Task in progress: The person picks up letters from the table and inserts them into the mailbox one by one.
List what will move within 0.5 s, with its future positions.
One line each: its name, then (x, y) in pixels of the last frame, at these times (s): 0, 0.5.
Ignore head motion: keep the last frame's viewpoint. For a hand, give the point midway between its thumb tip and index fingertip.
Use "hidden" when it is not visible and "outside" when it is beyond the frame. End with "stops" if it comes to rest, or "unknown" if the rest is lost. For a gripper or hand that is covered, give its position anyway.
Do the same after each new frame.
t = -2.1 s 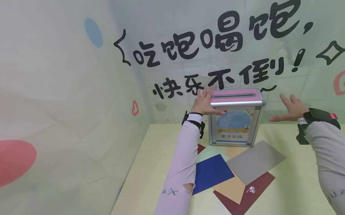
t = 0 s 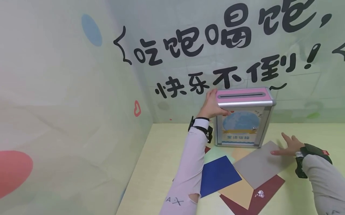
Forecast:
right hand: (272, 141) (270, 149)

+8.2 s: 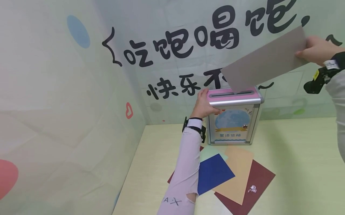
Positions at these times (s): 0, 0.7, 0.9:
gray envelope: (266, 62) (258, 65) (254, 66)
right hand: (290, 52) (278, 48) (275, 48)

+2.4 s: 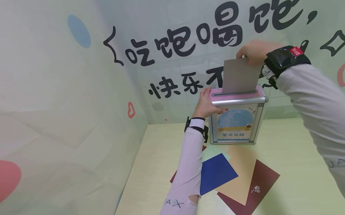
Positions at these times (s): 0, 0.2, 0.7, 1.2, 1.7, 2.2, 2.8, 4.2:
gray envelope: hidden (239, 84) (236, 86) (234, 88) (231, 89) hidden hidden hidden

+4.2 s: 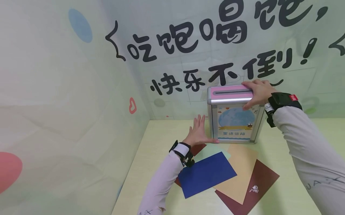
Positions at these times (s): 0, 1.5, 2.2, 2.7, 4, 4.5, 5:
dark blue envelope: (208, 174) (207, 172) (203, 167) (203, 166) (209, 133) (215, 116) (220, 89)

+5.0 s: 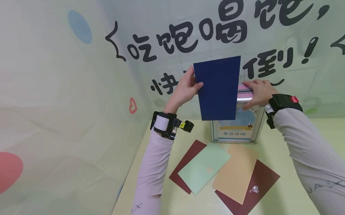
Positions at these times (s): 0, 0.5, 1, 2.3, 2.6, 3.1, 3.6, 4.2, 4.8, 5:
dark blue envelope: (218, 90) (227, 70) (229, 62) (235, 72) (237, 76) (235, 83) hidden hidden hidden hidden
left hand: (199, 79) (206, 61) (208, 54) (215, 65) (217, 70) (217, 78) (213, 77) (218, 96) stops
right hand: (237, 96) (238, 97) (239, 98) (239, 98) (239, 98) (239, 98) (238, 96) (238, 96) (244, 93) (248, 90)

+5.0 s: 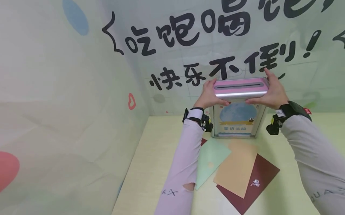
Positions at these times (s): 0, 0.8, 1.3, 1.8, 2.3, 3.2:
right hand: (250, 85) (248, 125) (246, 143) (240, 150) (240, 151) (246, 150)

